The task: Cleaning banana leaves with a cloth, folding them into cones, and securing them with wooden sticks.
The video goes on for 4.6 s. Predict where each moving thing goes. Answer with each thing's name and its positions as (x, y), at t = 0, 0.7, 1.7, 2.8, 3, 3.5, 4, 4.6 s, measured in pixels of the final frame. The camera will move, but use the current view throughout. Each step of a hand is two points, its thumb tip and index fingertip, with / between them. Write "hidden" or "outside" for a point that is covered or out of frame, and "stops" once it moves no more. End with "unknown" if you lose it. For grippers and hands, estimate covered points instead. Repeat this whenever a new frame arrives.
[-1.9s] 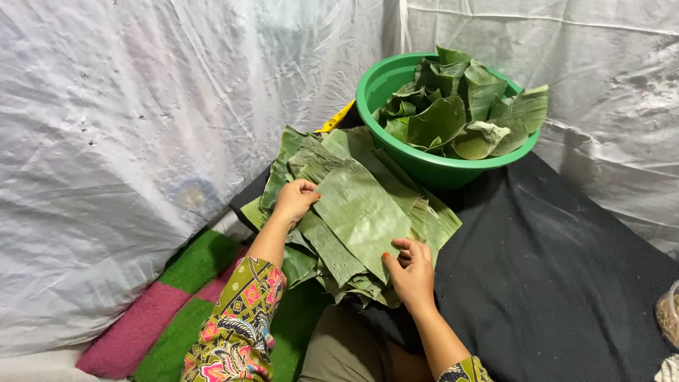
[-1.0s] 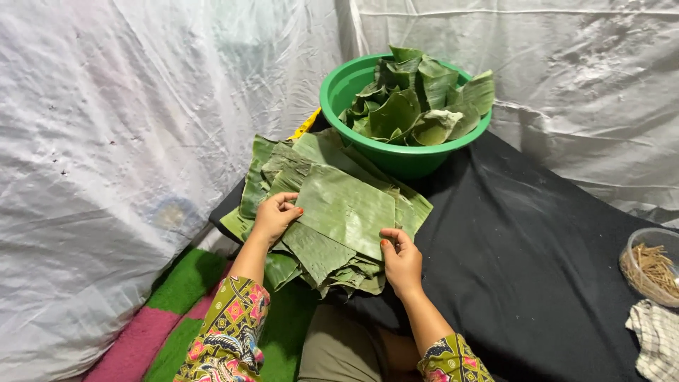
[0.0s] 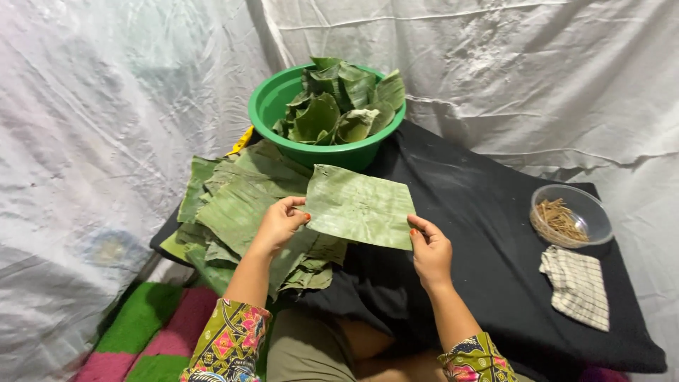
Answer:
rectangular banana leaf piece: (360, 207) (448, 223) (477, 242) (483, 248) (479, 248) (476, 245) (472, 246) (471, 247)
white checkered cloth: (576, 285) (576, 285) (576, 285) (591, 287) (592, 286) (598, 282) (488, 239) (504, 251)
left hand: (306, 220)/(308, 200) (395, 232)/(392, 219) (427, 245)/(433, 225) (431, 252)/(437, 244) (428, 252)/(435, 243) (426, 250)/(432, 232) (426, 253)/(427, 230) (422, 254)/(422, 228)
right hand: (414, 232)/(410, 216) (509, 255)/(506, 238) (533, 271)/(532, 255) (563, 276)/(581, 262) (566, 278)/(583, 261) (579, 275)/(590, 266) (473, 243)/(481, 230) (492, 256)/(498, 238)

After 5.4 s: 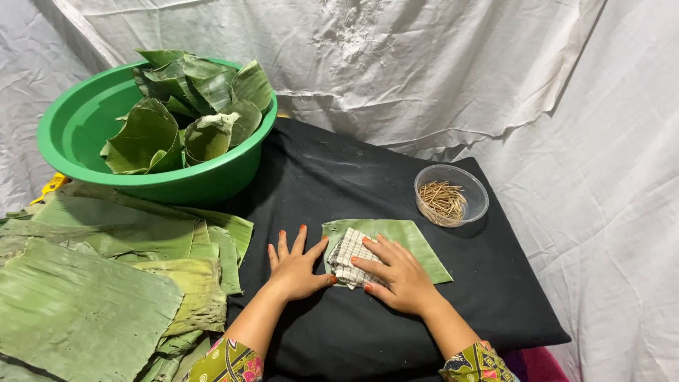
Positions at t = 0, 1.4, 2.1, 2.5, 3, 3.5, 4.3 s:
white checkered cloth: (355, 258) (358, 249) (395, 235) (387, 231) (356, 254) (370, 241) (352, 256)
right hand: (362, 286)/(353, 261) (364, 278)/(358, 251) (393, 255)/(396, 233) (392, 253)/(391, 234) (366, 283)/(355, 260) (374, 269)/(370, 240) (366, 283)/(353, 259)

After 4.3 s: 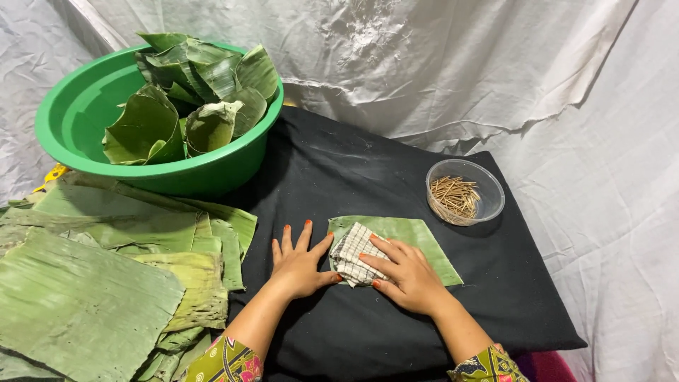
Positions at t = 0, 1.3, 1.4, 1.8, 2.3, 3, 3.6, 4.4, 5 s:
white checkered cloth: (359, 255) (363, 250) (366, 247) (386, 236) (376, 242) (384, 236) (392, 233) (368, 246) (398, 233)
right hand: (372, 282)/(359, 257) (372, 275)/(362, 251) (373, 273)/(364, 247) (386, 259)/(386, 235) (381, 267)/(375, 243) (383, 264)/(383, 234) (389, 257)/(391, 230) (374, 273)/(367, 246) (395, 256)/(398, 230)

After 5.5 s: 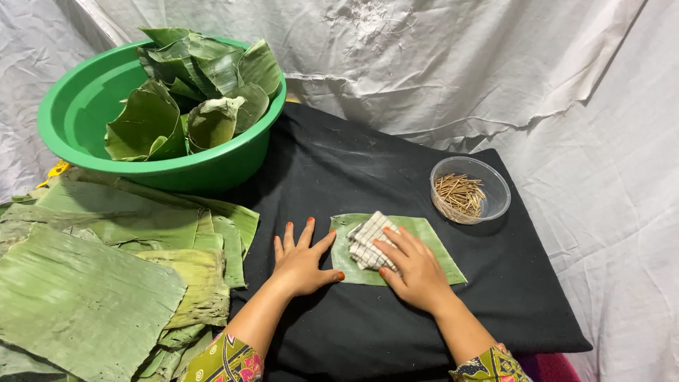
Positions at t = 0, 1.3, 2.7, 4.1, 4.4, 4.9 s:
rectangular banana leaf piece: (393, 249) (389, 251) (371, 249) (369, 249) (363, 248) (360, 248)
white checkered cloth: (375, 242) (402, 232) (355, 249) (333, 231) (368, 251) (359, 248)
left hand: (340, 274)/(331, 235) (340, 273)/(330, 235) (357, 261)/(343, 224) (355, 275)/(346, 230) (382, 303)/(385, 261) (373, 284)/(377, 258)
right hand: (380, 270)/(374, 243) (398, 255)/(403, 228) (414, 255)/(413, 233) (420, 256)/(408, 246) (418, 255)/(408, 246) (413, 256)/(403, 246)

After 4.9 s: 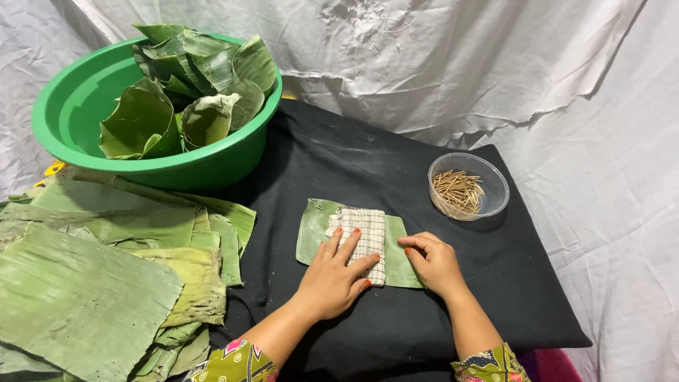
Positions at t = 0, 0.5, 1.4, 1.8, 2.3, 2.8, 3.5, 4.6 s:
white checkered cloth: (356, 245) (328, 230) (352, 243) (325, 229) (369, 252) (350, 245) (349, 241) (330, 236)
left hand: (370, 281)/(375, 255) (341, 263)/(345, 233) (365, 278)/(369, 246) (344, 261)/(345, 232) (376, 294)/(384, 265) (360, 282)/(366, 250) (357, 277)/(367, 249) (346, 270)/(353, 244)

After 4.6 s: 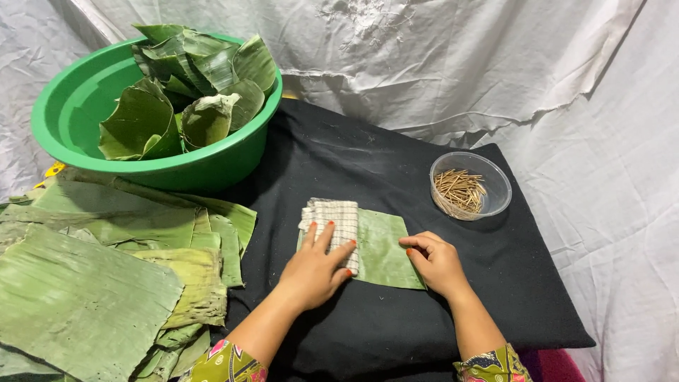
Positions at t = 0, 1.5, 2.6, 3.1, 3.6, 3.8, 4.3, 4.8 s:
white checkered cloth: (331, 236) (325, 228) (335, 236) (328, 231) (362, 244) (362, 244) (343, 235) (336, 228)
left hand: (347, 270)/(354, 244) (343, 260)/(347, 234) (351, 271)/(355, 243) (345, 266)/(348, 238) (373, 284)/(379, 254) (372, 285)/(382, 256) (353, 272)/(364, 247) (340, 258)/(352, 247)

